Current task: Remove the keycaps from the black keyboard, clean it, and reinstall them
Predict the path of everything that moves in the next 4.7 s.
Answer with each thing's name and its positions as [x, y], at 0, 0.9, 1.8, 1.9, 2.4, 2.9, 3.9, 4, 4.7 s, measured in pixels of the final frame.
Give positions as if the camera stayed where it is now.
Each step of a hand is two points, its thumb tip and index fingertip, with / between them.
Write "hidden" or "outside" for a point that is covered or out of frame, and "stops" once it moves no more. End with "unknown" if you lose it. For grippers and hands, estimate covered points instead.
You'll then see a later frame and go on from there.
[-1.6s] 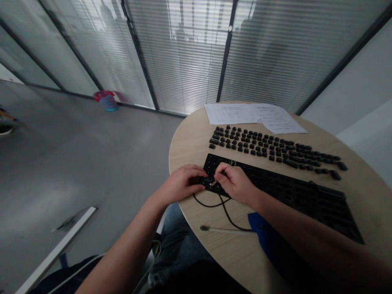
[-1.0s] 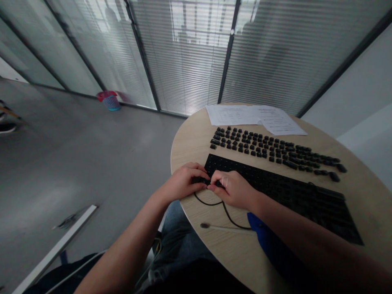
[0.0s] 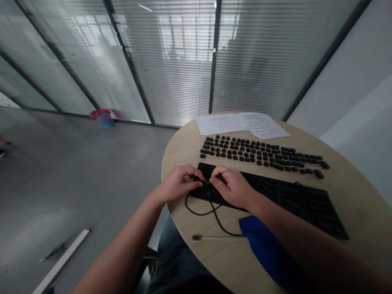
wire keycap puller: [219, 178] [248, 153] [225, 181] [223, 181] [217, 192] [221, 190] [239, 177] [243, 174] [266, 157]
small black keycap: [203, 181] [207, 155] [210, 157] stops
small black keycap: hidden hidden hidden [209, 192] [207, 194] [207, 194] [213, 158] stops
left hand: [201, 182]/[203, 180] [207, 158]/[209, 157] [208, 194]/[212, 188] [208, 199]/[211, 190] [208, 198]/[210, 196] [209, 199]/[211, 195] [213, 161]/[216, 160] stops
right hand: [210, 179]/[214, 183] [238, 150]/[238, 159] [215, 181]/[218, 187] [213, 183]/[217, 188] [207, 195]/[212, 198] [211, 192]/[214, 195] [227, 175]/[229, 180] [231, 172]/[232, 178] [254, 154]/[253, 163]

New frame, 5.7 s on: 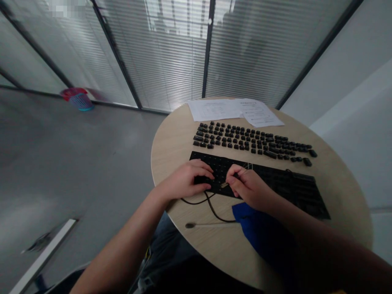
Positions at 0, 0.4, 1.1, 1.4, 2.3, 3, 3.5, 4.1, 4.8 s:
wire keycap puller: [236, 176] [243, 178] [246, 185] [247, 185] [286, 173] [310, 160] [306, 158] [304, 159] [274, 179]
black spacebar keycap: [214, 187] [214, 187] [220, 187] [221, 187] [224, 163] [235, 152] [233, 150] [230, 148] [230, 148]
left hand: [211, 186]/[215, 182] [214, 191]/[216, 185] [215, 191]/[216, 184] [216, 191]/[216, 185] [207, 163]/[207, 160] [222, 150]/[224, 148] [220, 149]/[220, 148] [215, 138]/[218, 137] [240, 191]/[244, 188]
right hand: [224, 180]/[228, 185] [232, 182]/[236, 187] [233, 186]/[237, 193] [234, 186]/[237, 192] [287, 171]/[274, 173] [312, 154]/[299, 160] [306, 152]/[295, 159] [304, 154]/[292, 160] [261, 181]/[261, 188]

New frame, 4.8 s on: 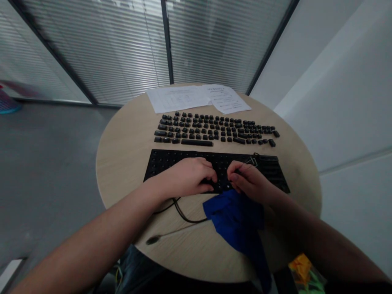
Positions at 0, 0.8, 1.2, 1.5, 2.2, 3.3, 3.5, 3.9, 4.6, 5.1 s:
wire keycap puller: [241, 170] [241, 178] [245, 174] [247, 172] [276, 149] [253, 167] [247, 170] [246, 180] [244, 179] [248, 175]
small black keycap: hidden [219, 185] [217, 185] [222, 181] [221, 142] stops
left hand: [210, 188]/[214, 185] [211, 190]/[215, 185] [212, 191]/[216, 183] [220, 188]/[221, 183] [219, 144]/[219, 145] [218, 174]/[224, 175] stops
right hand: [228, 175]/[230, 182] [226, 183]/[230, 187] [240, 171]/[240, 176] [236, 175]/[236, 178] [273, 145]/[266, 152] [241, 171]/[244, 176] [233, 176]/[237, 180] [233, 189]/[237, 190] [231, 188]/[236, 190] [235, 183]/[239, 184]

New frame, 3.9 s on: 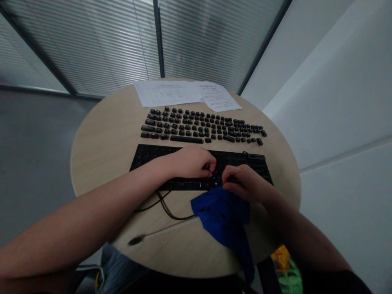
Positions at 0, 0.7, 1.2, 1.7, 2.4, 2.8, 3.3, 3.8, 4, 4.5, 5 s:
wire keycap puller: [234, 178] [232, 177] [236, 173] [255, 155] [252, 161] [246, 162] [256, 167] [241, 174] [239, 174] [238, 176] [248, 170]
blue cleaning cloth: [224, 217] [224, 217] [224, 217] [232, 219] [241, 226] [235, 223] [234, 228] [233, 227] [230, 224] stops
left hand: [208, 174]/[210, 174] [209, 174]/[210, 174] [208, 175]/[210, 174] [216, 219]/[215, 204] [219, 216]/[222, 211] [200, 162]/[200, 165] [187, 228]/[183, 230] [192, 217]/[190, 215] [198, 179]/[194, 179] [199, 181]/[196, 178] [216, 177]/[219, 172]
right hand: [221, 187]/[225, 187] [219, 185]/[224, 188] [224, 180]/[227, 182] [256, 150]/[249, 158] [247, 162]/[242, 169] [236, 165]/[234, 174] [256, 163]/[249, 170] [228, 175]/[227, 181] [226, 179]/[227, 184] [224, 181]/[228, 185] [238, 172]/[235, 176]

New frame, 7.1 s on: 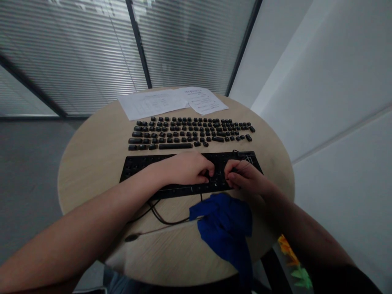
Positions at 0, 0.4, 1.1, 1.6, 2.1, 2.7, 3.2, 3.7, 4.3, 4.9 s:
wire keycap puller: [236, 170] [230, 179] [243, 167] [259, 154] [263, 147] [248, 163] [239, 172] [239, 175] [250, 169] [267, 152]
small black keycap: hidden [212, 181] [216, 171] [215, 150] [212, 143] stops
small black keycap: hidden hidden hidden hidden hidden hidden hidden [219, 179] [224, 173] [222, 142]
left hand: [205, 181]/[210, 180] [205, 183]/[209, 182] [213, 176]/[216, 172] [213, 151]/[214, 150] [210, 145]/[210, 144] [211, 173]/[215, 171] [211, 183]/[216, 179] [211, 183]/[216, 179] [224, 178]/[226, 176] [220, 142]/[222, 140]
right hand: [226, 176]/[228, 180] [218, 190]/[222, 191] [237, 168]/[236, 171] [248, 152]/[245, 158] [256, 145]/[252, 149] [247, 156]/[244, 164] [229, 178]/[232, 182] [230, 181]/[232, 185] [246, 170]/[242, 174] [268, 147]/[262, 155]

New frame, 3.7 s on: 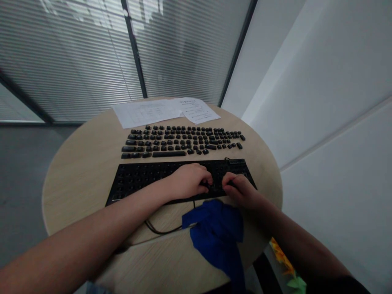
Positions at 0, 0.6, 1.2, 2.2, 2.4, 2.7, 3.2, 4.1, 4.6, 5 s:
wire keycap puller: [231, 182] [240, 176] [255, 160] [254, 160] [253, 165] [250, 165] [250, 165] [258, 160] [221, 174] [218, 167]
small black keycap: [213, 186] [217, 180] [215, 151] [214, 154] [213, 157] [212, 156] [214, 155] [216, 146] hidden hidden
left hand: [205, 191]/[209, 186] [216, 185]/[218, 183] [213, 151]/[215, 149] [209, 143]/[210, 142] [209, 155]/[210, 157] [209, 154]/[212, 157] [212, 156]/[213, 157] [219, 137]/[223, 141] [211, 169]/[210, 167] [197, 171]/[201, 164]
right hand: [222, 188]/[225, 192] [237, 177]/[234, 181] [255, 156]/[251, 162] [256, 157]/[251, 163] [254, 161]/[249, 167] [249, 161]/[245, 168] [248, 162]/[243, 169] [260, 158]/[252, 166] [213, 179]/[210, 173] [211, 169]/[209, 166]

